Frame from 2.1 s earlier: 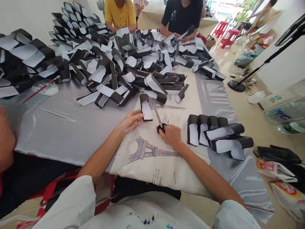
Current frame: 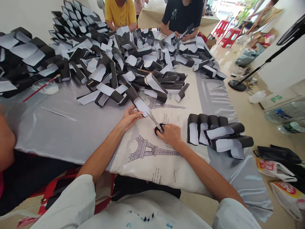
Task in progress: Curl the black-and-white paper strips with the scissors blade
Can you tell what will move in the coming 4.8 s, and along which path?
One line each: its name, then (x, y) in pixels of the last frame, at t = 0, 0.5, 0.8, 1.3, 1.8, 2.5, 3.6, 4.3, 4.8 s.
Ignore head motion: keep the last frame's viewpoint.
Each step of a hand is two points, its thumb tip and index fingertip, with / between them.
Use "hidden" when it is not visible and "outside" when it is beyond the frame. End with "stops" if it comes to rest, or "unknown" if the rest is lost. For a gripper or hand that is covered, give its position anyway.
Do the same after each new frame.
left hand: (143, 112)/(142, 106) (142, 112)/(140, 106) (143, 112)/(142, 107) (141, 108)/(141, 108) (137, 105)/(139, 107) (135, 103)/(138, 106) (133, 103)/(136, 106) (134, 104)/(131, 102) (134, 105)/(130, 100)

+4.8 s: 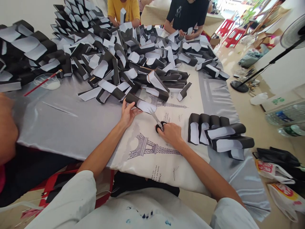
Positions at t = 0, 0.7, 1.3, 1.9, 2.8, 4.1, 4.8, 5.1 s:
black-handled scissors: (158, 122) (159, 120) (161, 119) (162, 120) (164, 119) (163, 121) stops
black-and-white paper strip: (141, 104) (142, 105) (142, 106) (142, 106) (146, 108) (148, 108) stops
left hand: (136, 103)/(132, 97) (136, 106)/(131, 103) (135, 108)/(136, 102) (137, 108)/(138, 103) (141, 109)/(141, 105) (143, 108)/(144, 106) stops

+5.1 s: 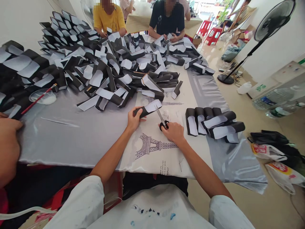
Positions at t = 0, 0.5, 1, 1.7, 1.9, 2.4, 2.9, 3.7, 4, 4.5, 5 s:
left hand: (143, 109)/(143, 108) (143, 108)/(144, 109) (144, 109)/(144, 109) (147, 111)/(144, 107) (148, 112)/(145, 108) (148, 112)/(146, 108) (148, 113)/(146, 107) (148, 114)/(146, 107) (147, 113)/(144, 108) (161, 122)/(159, 119) (162, 120)/(159, 123)
right hand: (161, 125)/(167, 131) (161, 124)/(167, 131) (162, 125)/(167, 131) (160, 126)/(166, 131) (163, 125)/(167, 131) (162, 125)/(167, 131) (163, 126)/(167, 132) (162, 127)/(167, 132) (162, 125)/(167, 132) (161, 124)/(165, 132) (159, 125)/(160, 127)

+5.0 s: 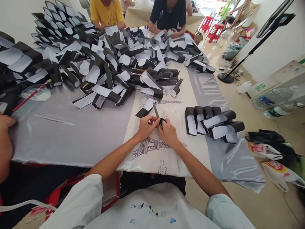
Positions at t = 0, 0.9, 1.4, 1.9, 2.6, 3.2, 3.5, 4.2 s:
black-handled scissors: (158, 116) (162, 113) (196, 75) (183, 77) (164, 118) (163, 124) (164, 124) (165, 124)
left hand: (160, 119)/(158, 122) (163, 125)/(160, 114) (155, 121)/(158, 120) (149, 114)/(148, 111) (142, 117)/(139, 110) (147, 119)/(142, 109) stops
right hand: (157, 124)/(158, 126) (162, 120)/(162, 122) (190, 80)/(189, 84) (181, 83)/(181, 86) (167, 125)/(170, 127) (166, 130)/(168, 131) (166, 130)/(169, 131) (168, 129)/(171, 131)

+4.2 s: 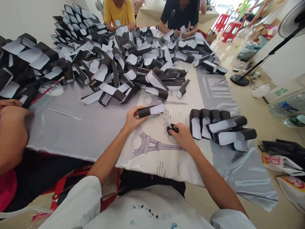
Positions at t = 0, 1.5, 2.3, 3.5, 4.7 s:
black-handled scissors: (168, 125) (171, 123) (172, 119) (166, 122) (166, 124)
right hand: (170, 130)/(174, 132) (172, 128)/(174, 129) (171, 126)/(170, 126) (169, 129)/(172, 130) (167, 130)/(169, 130)

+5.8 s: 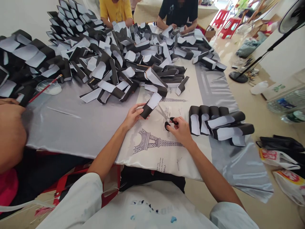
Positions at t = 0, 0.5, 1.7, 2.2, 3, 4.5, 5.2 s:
black-handled scissors: (167, 119) (168, 118) (171, 116) (172, 114) (169, 118) stops
left hand: (144, 109)/(146, 104) (144, 110)/(147, 105) (141, 107)/(147, 105) (142, 108)/(147, 106) (146, 116)/(144, 105) stops
right hand: (168, 126)/(172, 124) (169, 124)/(173, 126) (169, 123)/(170, 122) (170, 121)/(173, 123) (168, 126)/(173, 124) (169, 121)/(180, 129) (167, 124)/(175, 129)

